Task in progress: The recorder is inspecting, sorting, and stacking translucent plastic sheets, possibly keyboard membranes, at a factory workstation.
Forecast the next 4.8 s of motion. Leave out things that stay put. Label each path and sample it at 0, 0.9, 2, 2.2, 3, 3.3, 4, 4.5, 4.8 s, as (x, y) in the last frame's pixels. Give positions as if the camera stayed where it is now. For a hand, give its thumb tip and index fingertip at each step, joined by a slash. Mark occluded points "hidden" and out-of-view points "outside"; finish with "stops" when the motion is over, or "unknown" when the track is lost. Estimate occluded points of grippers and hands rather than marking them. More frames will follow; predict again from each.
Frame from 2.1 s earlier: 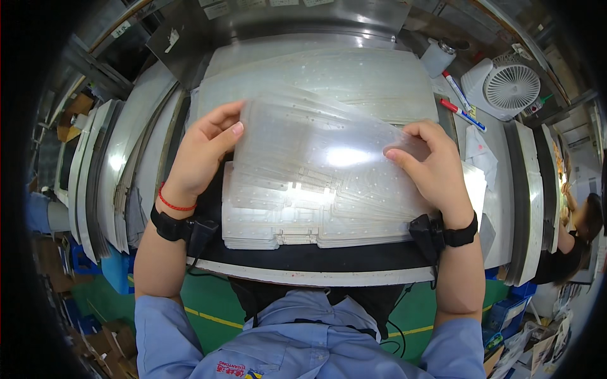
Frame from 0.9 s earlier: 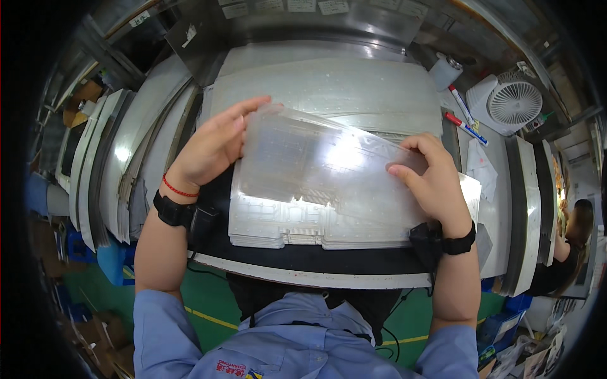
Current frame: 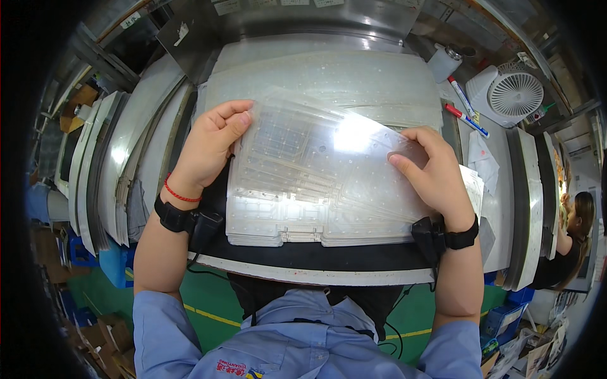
bunch of translucent plastic sheets: (332, 159) (334, 157) (336, 158) (335, 156) (339, 153) (340, 151) (341, 149) (241, 72) (109, 133)
left hand: (247, 114)/(257, 107) (239, 112)/(255, 105) (256, 132)/(268, 119) (257, 131)/(265, 114) (225, 94)/(250, 92) (245, 126)/(265, 122) (256, 128)/(271, 117) (104, 172)/(109, 163) (94, 225)/(98, 220)
right hand: (395, 159)/(405, 137) (397, 158)/(407, 140) (393, 160)/(402, 135) (393, 158)/(405, 138) (401, 155)/(414, 135) (401, 152)/(413, 135) (399, 154)/(407, 127) (427, 141)/(447, 112) (376, 174)/(385, 148)

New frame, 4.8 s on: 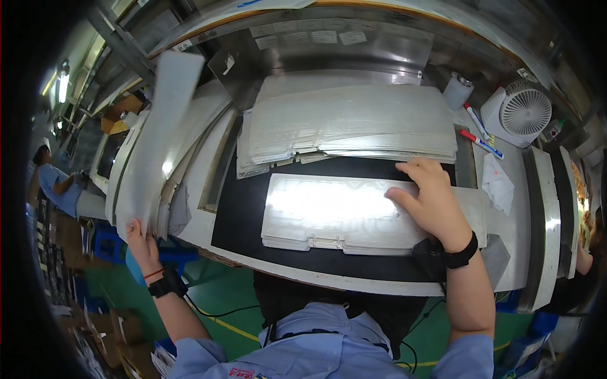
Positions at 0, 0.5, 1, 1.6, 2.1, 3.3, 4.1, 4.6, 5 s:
bunch of translucent plastic sheets: (156, 142) (180, 143) stops
bunch of translucent plastic sheets: hidden (361, 209) (361, 188) (357, 188) (357, 188) (359, 187) (359, 196) (353, 196) (359, 193)
translucent plastic sheet: hidden hidden hidden hidden hidden hidden (140, 143) (142, 156) hidden
left hand: (132, 219)/(136, 216) (142, 185)/(139, 174) (291, 146)/(310, 131) (289, 151)/(302, 137) (288, 151)/(299, 138) (282, 149)/(290, 134) (127, 227)/(130, 227) (140, 187)/(139, 174) (289, 151)/(307, 137)
right hand: (393, 193)/(402, 170) (386, 207)/(402, 180) (402, 191)/(417, 169) (404, 191)/(416, 169) (405, 189)/(416, 167) (403, 187)/(417, 164) (396, 189)/(406, 167) (394, 193)/(410, 173) (397, 190)/(407, 165)

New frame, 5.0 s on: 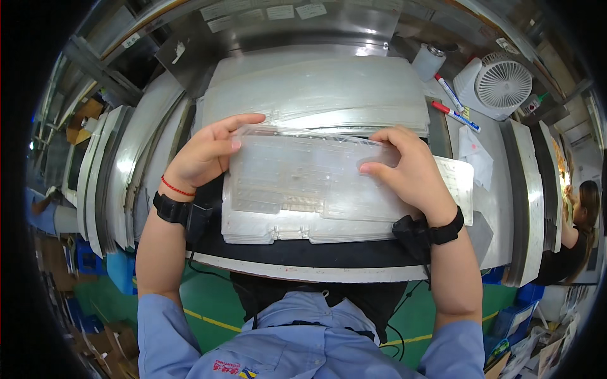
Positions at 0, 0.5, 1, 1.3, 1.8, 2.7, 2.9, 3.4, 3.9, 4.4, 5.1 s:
bunch of translucent plastic sheets: (324, 175) (325, 173) (320, 168) (320, 167) (323, 173) (324, 171) (322, 169) (321, 170) (325, 164) stops
translucent plastic sheet: hidden hidden hidden hidden (311, 151) (115, 156) (122, 159) (130, 161) hidden hidden hidden
left hand: (243, 137)/(263, 118) (244, 139)/(255, 124) (241, 136)/(247, 135) (242, 131)/(251, 124) (243, 142)/(253, 131) (103, 235)/(102, 229) (105, 234)/(103, 229) (154, 182)/(174, 161) (250, 144)/(263, 136) (244, 146)/(258, 136) (239, 139)/(255, 133)
right hand: (366, 169)/(376, 142) (373, 169)/(381, 142) (373, 166)/(381, 137) (372, 165)/(383, 140) (374, 164)/(387, 138) (369, 167)/(380, 145) (372, 167)/(382, 145) (368, 167)/(380, 144) (374, 160)/(381, 132) (373, 159)/(383, 136) (375, 157)/(387, 138)

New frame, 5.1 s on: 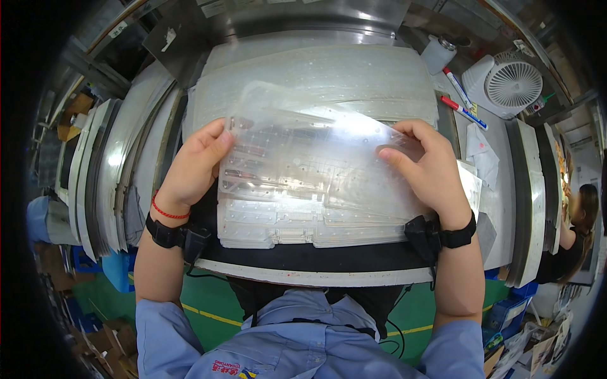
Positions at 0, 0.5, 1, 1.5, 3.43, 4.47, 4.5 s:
bunch of translucent plastic sheets: (327, 159) (327, 174) (326, 179) (319, 177) (335, 149) (329, 168) (329, 168)
translucent plastic sheet: (321, 161) (265, 151) (102, 149) (85, 166) hidden hidden hidden
left hand: (233, 133)/(251, 126) (147, 138)/(159, 133) (88, 240)/(89, 230) (83, 215)/(77, 210) (249, 136)/(288, 136) (199, 101)/(224, 91) (199, 101)/(223, 91)
right hand: (383, 154)/(395, 133) (381, 162)/(388, 137) (375, 170)/(377, 145) (377, 169)/(392, 150) (394, 142)/(397, 126) (386, 155)/(391, 138) (387, 155)/(392, 137)

